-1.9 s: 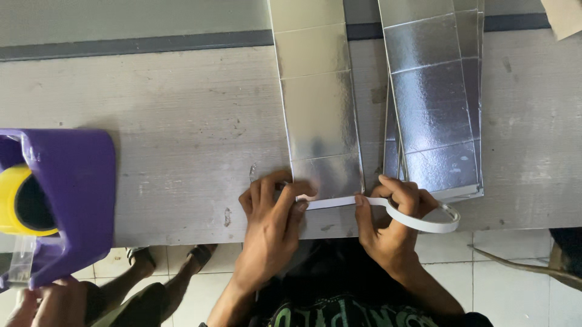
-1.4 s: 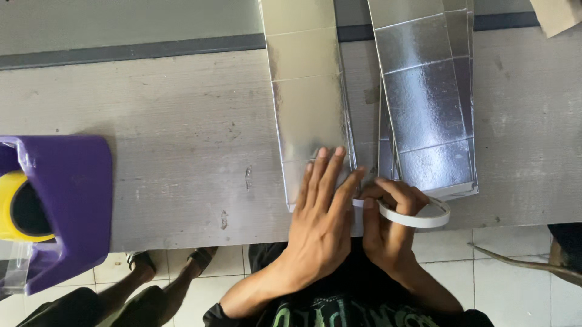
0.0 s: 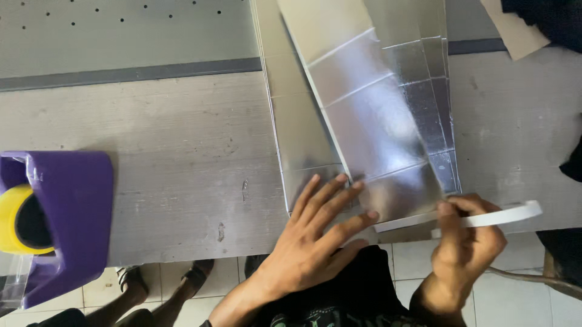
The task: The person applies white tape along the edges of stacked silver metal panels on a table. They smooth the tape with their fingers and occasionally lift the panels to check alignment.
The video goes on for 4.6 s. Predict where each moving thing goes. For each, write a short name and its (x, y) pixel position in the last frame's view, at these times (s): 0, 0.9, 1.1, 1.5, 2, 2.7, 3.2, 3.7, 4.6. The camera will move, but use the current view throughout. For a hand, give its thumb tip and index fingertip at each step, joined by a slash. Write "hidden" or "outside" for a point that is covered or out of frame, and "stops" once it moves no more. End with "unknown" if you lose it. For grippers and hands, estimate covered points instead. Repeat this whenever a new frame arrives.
white tape roll: (496, 215) (408, 231) (386, 247) (383, 219) (367, 210) (357, 215) (420, 220) (416, 221) (408, 218)
creased silver panel: (364, 104) (417, 95) stops
left hand: (365, 241)/(373, 215) (348, 234)/(337, 237) (327, 241)/(324, 243) (265, 212)/(272, 200) (273, 223)/(295, 202) (294, 216)/(302, 206) (293, 215)/(303, 207) (294, 215)/(304, 205) (288, 212)/(293, 187)
right hand: (445, 204)/(440, 208) (362, 260)/(353, 209) (327, 252)/(344, 204) (335, 216)/(349, 186) (319, 208)/(325, 180) (312, 211)/(310, 184) (378, 211)/(390, 189) (351, 206)/(385, 186) (361, 210)/(371, 186)

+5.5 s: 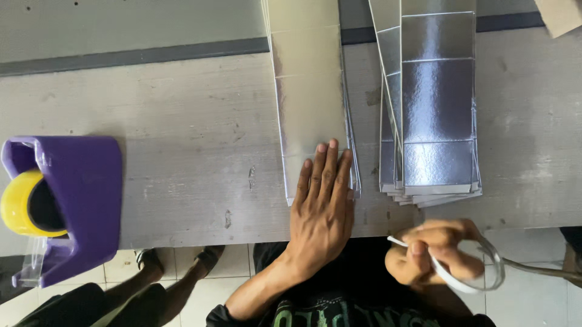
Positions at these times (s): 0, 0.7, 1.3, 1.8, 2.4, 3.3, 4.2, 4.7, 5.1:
white tape roll: (466, 263) (445, 222) (552, 232) (383, 209) (359, 214) (444, 209) (431, 217) stops
creased silver panel: (311, 92) (333, 93) (432, 77) stops
creased silver panel: hidden (285, 99) (313, 91) (309, 91) (305, 93) (307, 92) (309, 91) (293, 100) (293, 100)
left hand: (352, 194)/(348, 155) (376, 238)/(383, 208) (325, 207)/(319, 170) (314, 211)/(308, 183) (288, 210)/(303, 189) (295, 208)/(303, 193) (297, 208)/(304, 191) (313, 205)/(303, 192) (330, 218)/(302, 193)
right hand: (423, 246)/(434, 260) (391, 220)/(389, 222) (495, 190)/(519, 183) (333, 206)/(334, 184) (307, 200)/(310, 183) (398, 194)/(423, 169) (360, 191)/(395, 181) (357, 191)/(389, 180) (357, 192)/(389, 179)

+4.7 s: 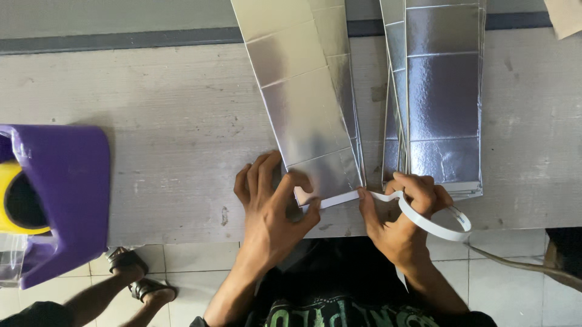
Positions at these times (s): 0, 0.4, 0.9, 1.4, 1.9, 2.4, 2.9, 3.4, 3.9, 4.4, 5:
white tape roll: (435, 219) (435, 218) (435, 218) (433, 218) (432, 209) (433, 207) (480, 273) (436, 222) (547, 215) (436, 237) (418, 217)
creased silver panel: (301, 91) (301, 91) (299, 91) (299, 91) (309, 88) (307, 85) (310, 84) (361, 96) (447, 67) stops
left hand: (316, 201)/(306, 188) (334, 216)/(306, 189) (329, 218)/(306, 189) (322, 214)/(307, 186) (326, 209)/(328, 172) (335, 193)/(353, 154) (354, 192)/(355, 152) (381, 239)/(401, 209) (349, 219)/(355, 188) (371, 245)/(363, 238) (282, 210)/(288, 189)
right hand: (362, 189)/(397, 178) (361, 189)/(397, 177) (363, 188)/(396, 177) (362, 189)/(396, 176) (382, 200)/(394, 178) (378, 200)/(391, 178) (420, 273)/(432, 280) (392, 231)/(379, 226) (486, 189)/(482, 185) (385, 253)/(379, 213) (362, 201)/(379, 171)

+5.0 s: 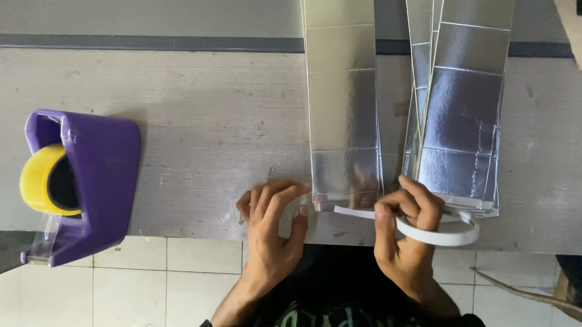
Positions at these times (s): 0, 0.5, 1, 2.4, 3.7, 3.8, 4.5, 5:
white tape roll: (437, 228) (406, 202) (405, 201) (455, 216) (447, 216) (449, 213) (479, 255) (513, 243)
creased silver panel: (342, 86) (342, 86) (343, 86) (345, 85) (344, 87) (344, 85) (351, 95) (397, 100)
left hand: (304, 211)/(312, 192) (300, 208)/(327, 188) (319, 198)/(327, 187) (322, 197)/(331, 187) (363, 194)/(382, 157) (366, 192)/(379, 153) (366, 216)/(381, 173) (397, 257)/(398, 230)
right hand: (382, 209)/(401, 181) (357, 188)/(369, 161) (356, 187)/(369, 160) (375, 191)/(417, 173) (397, 200)/(398, 181) (397, 199)/(398, 181) (423, 236)/(427, 227) (448, 223)/(440, 232)

